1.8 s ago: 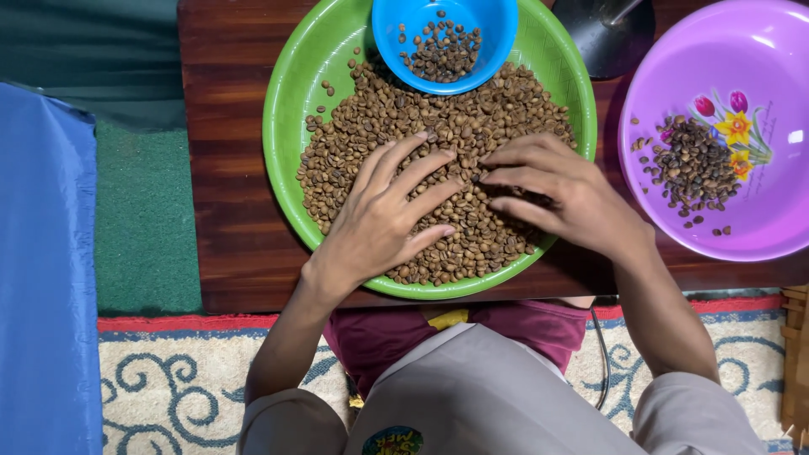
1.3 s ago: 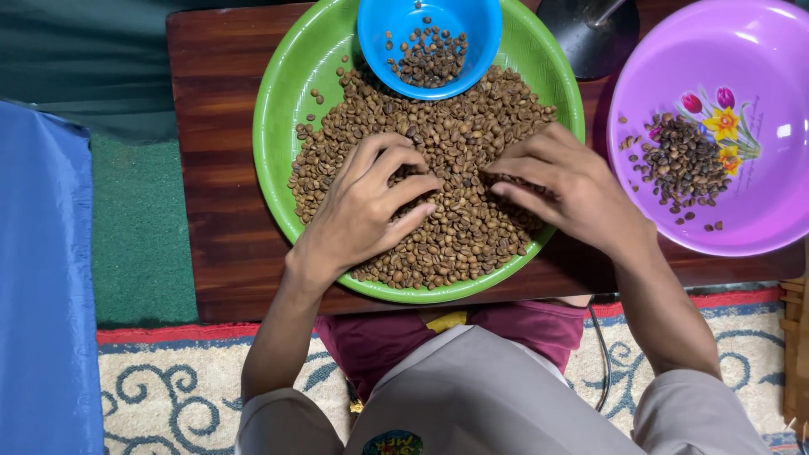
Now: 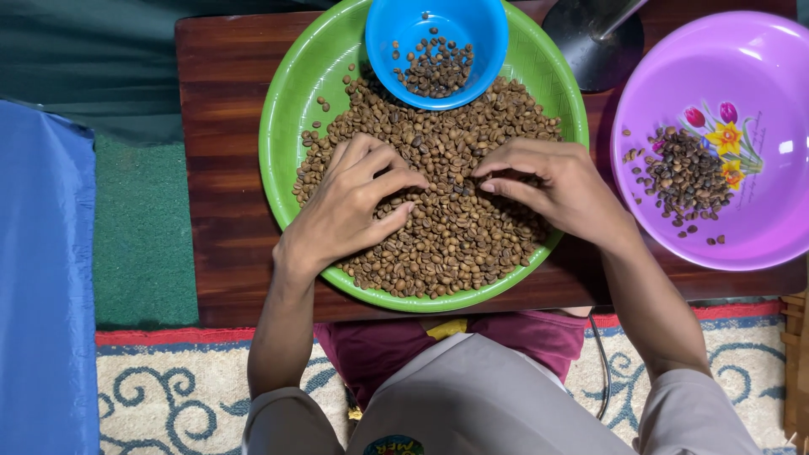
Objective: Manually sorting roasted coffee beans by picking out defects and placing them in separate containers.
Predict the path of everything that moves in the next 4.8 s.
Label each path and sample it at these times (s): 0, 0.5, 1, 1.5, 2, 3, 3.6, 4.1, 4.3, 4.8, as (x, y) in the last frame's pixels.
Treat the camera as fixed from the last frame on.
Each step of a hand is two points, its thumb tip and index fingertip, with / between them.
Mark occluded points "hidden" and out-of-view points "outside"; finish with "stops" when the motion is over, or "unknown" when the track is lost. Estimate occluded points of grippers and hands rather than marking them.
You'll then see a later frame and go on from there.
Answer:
dark roasted coffee bean: (478, 182) (483, 180) (499, 171) (498, 171) (502, 164) (500, 167) (483, 92) (456, 67) hidden hidden
blackish coffee bean: (458, 188) (458, 188) (458, 188) (474, 192) (454, 157) hidden hidden hidden hidden hidden
left hand: (409, 204)/(424, 187) (428, 197)/(436, 178) (451, 194)/(449, 191) (463, 192)/(455, 191) (451, 165)/(450, 167) (460, 174)/(467, 153) (411, 94)/(421, 71) (429, 160)/(437, 147) (436, 166)/(439, 145) (451, 167)/(452, 150)
right hand: (484, 187)/(475, 180) (485, 186)/(479, 161) (499, 173)/(497, 164) (501, 172)/(505, 167) (507, 168)/(512, 156) (502, 172)/(502, 159) (484, 99)/(482, 81) (458, 74)/(452, 65) (474, 155)/(474, 140) (473, 164)/(471, 149)

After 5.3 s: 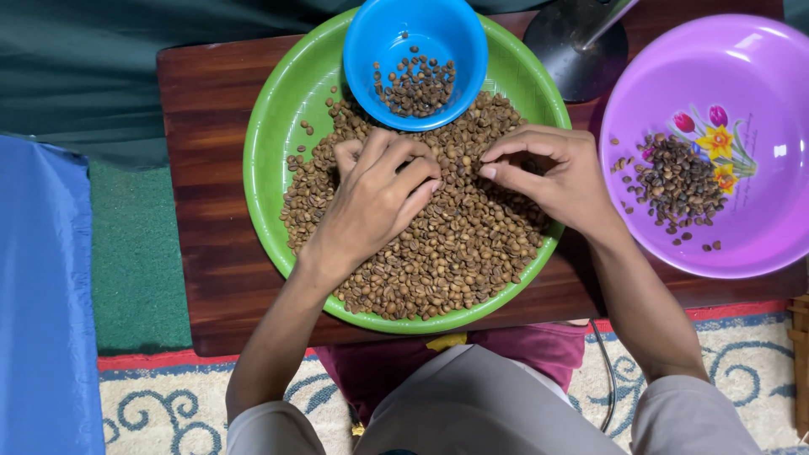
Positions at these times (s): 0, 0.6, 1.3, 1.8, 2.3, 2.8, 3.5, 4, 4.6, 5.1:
brown coffee bean: (482, 164) (478, 171) (474, 136) hidden hidden hidden hidden hidden hidden hidden
brown coffee bean: hidden hidden hidden hidden (445, 174) (466, 144) (462, 98) hidden hidden hidden
left hand: (435, 183)/(438, 178) (430, 186)/(439, 154) (423, 182)/(431, 160) (418, 180)/(418, 165) (415, 168)/(421, 162) (411, 177)/(416, 158) (406, 101)/(412, 101) (455, 183)/(468, 160) (409, 192)/(417, 184) (402, 189)/(408, 181)
right hand: (482, 169)/(483, 161) (479, 179)/(479, 166) (475, 142)/(475, 131) (441, 124)/(440, 125) (450, 179)/(448, 166) (472, 147)/(466, 140) (463, 101)/(455, 93) (478, 188)/(471, 160) (468, 180)/(432, 171) (427, 206)/(407, 195)

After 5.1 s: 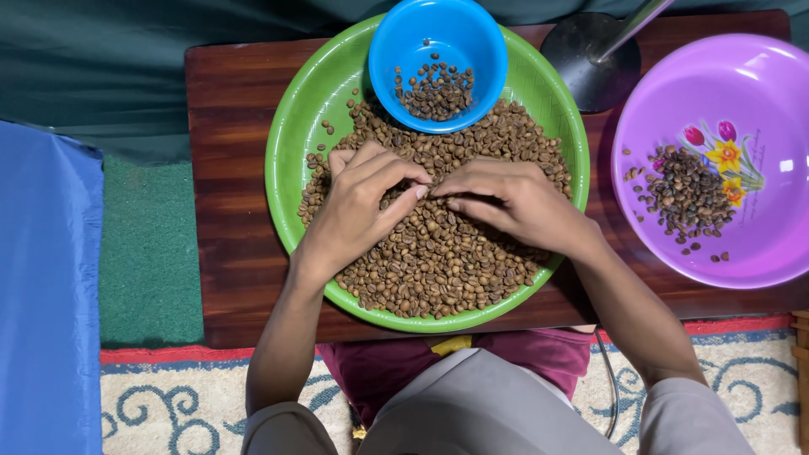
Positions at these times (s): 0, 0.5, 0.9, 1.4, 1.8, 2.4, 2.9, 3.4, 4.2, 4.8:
left hand: (424, 187)/(430, 180) (428, 187)/(434, 184) (427, 192)/(431, 189) (438, 198)/(438, 186) (434, 196)/(439, 188) (436, 252)/(453, 211) (420, 243)/(428, 192) (375, 204)/(378, 197) (423, 234)/(433, 224) (442, 255)/(446, 236)
right hand: (449, 205)/(430, 193) (463, 186)/(443, 183) (491, 190)/(478, 175) (548, 275)/(551, 221) (519, 263)/(512, 235) (478, 219)/(452, 209) (474, 220)/(462, 201) (437, 245)/(428, 221) (501, 227)/(504, 171) (489, 231)/(485, 193)

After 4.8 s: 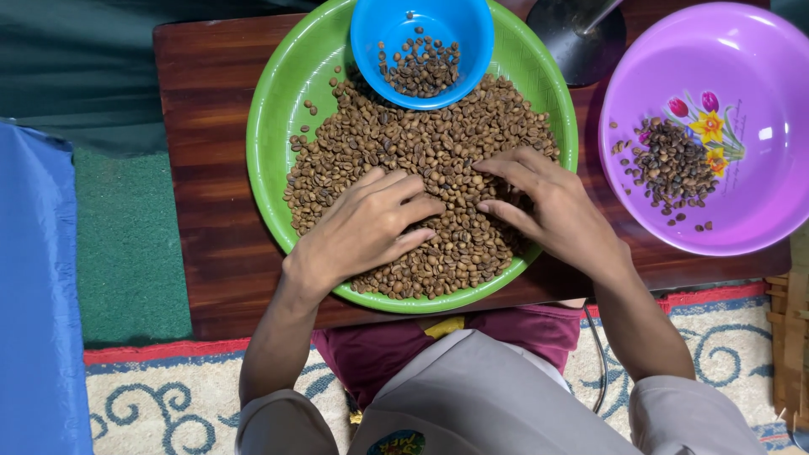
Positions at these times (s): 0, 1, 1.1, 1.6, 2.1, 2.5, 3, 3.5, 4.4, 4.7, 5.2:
left hand: (435, 232)/(438, 213) (467, 248)/(465, 229) (466, 244)/(462, 230) (434, 196)/(442, 183) (425, 194)/(438, 180) (424, 198)/(432, 187) (431, 201)/(434, 166) (405, 193)/(406, 186) (419, 188)/(427, 177) (417, 186)/(426, 176) (428, 189)/(434, 172)
right hand: (481, 206)/(476, 167) (489, 197)/(482, 181) (498, 200)/(488, 178) (469, 233)/(460, 215) (475, 189)/(465, 178) (471, 196)/(461, 191) (472, 157)/(474, 134) (468, 175)/(461, 161) (471, 169)/(462, 161) (443, 195)/(438, 173) (475, 164)/(473, 152)

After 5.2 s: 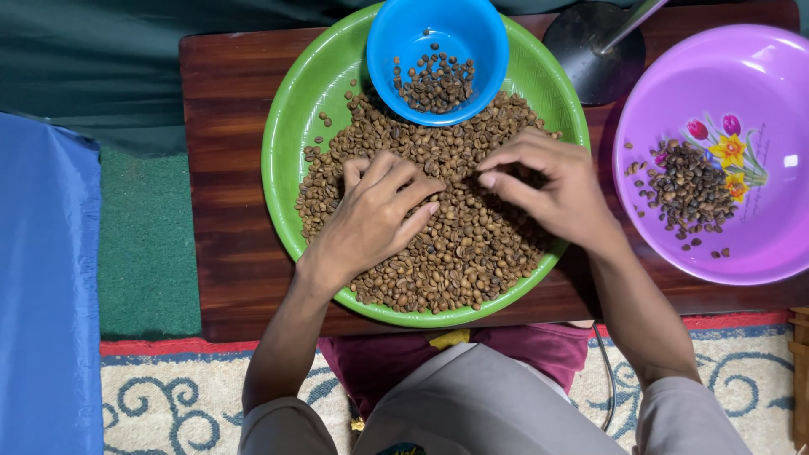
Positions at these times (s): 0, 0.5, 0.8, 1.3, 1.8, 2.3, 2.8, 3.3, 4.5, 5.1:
small brown coffee bean: (479, 174) (503, 162) (485, 178) (480, 171) (469, 179) (452, 121) hidden hidden hidden hidden
left hand: (435, 207)/(442, 190) (418, 199)/(435, 192) (422, 197)/(441, 186) (406, 189)/(422, 178) (423, 209)/(427, 199) (426, 200)/(431, 186) (410, 184)/(415, 157) (408, 178)/(418, 163) (465, 149)/(473, 142) (409, 165)/(437, 149)
right hand: (484, 184)/(482, 172) (504, 170)/(500, 159) (482, 183)/(480, 174) (482, 178)/(475, 172) (471, 184)/(464, 176) (455, 121)/(452, 115) (458, 121)/(452, 108) (445, 203)/(431, 196) (522, 168)/(506, 151) (484, 147)/(475, 131)

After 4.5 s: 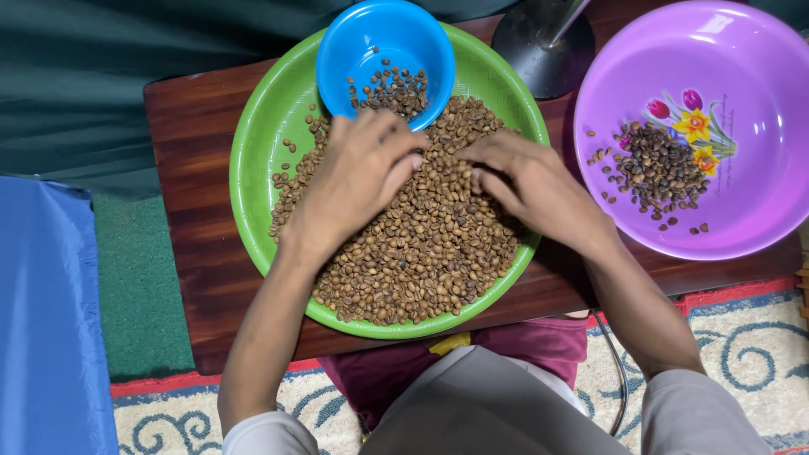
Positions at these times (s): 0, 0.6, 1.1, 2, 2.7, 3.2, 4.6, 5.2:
left hand: (417, 160)/(425, 152) (364, 183)/(390, 164) (367, 205)/(402, 204) (409, 218)/(414, 210) (413, 219)/(416, 213) (424, 237)/(423, 230) (411, 223)/(423, 211) (399, 229)/(403, 223)
right hand: (474, 172)/(458, 157) (434, 156)/(425, 141) (438, 208)/(407, 212) (445, 184)/(437, 173) (472, 246)/(467, 226) (460, 205)/(454, 192) (439, 246)/(432, 212) (430, 242)/(430, 222)

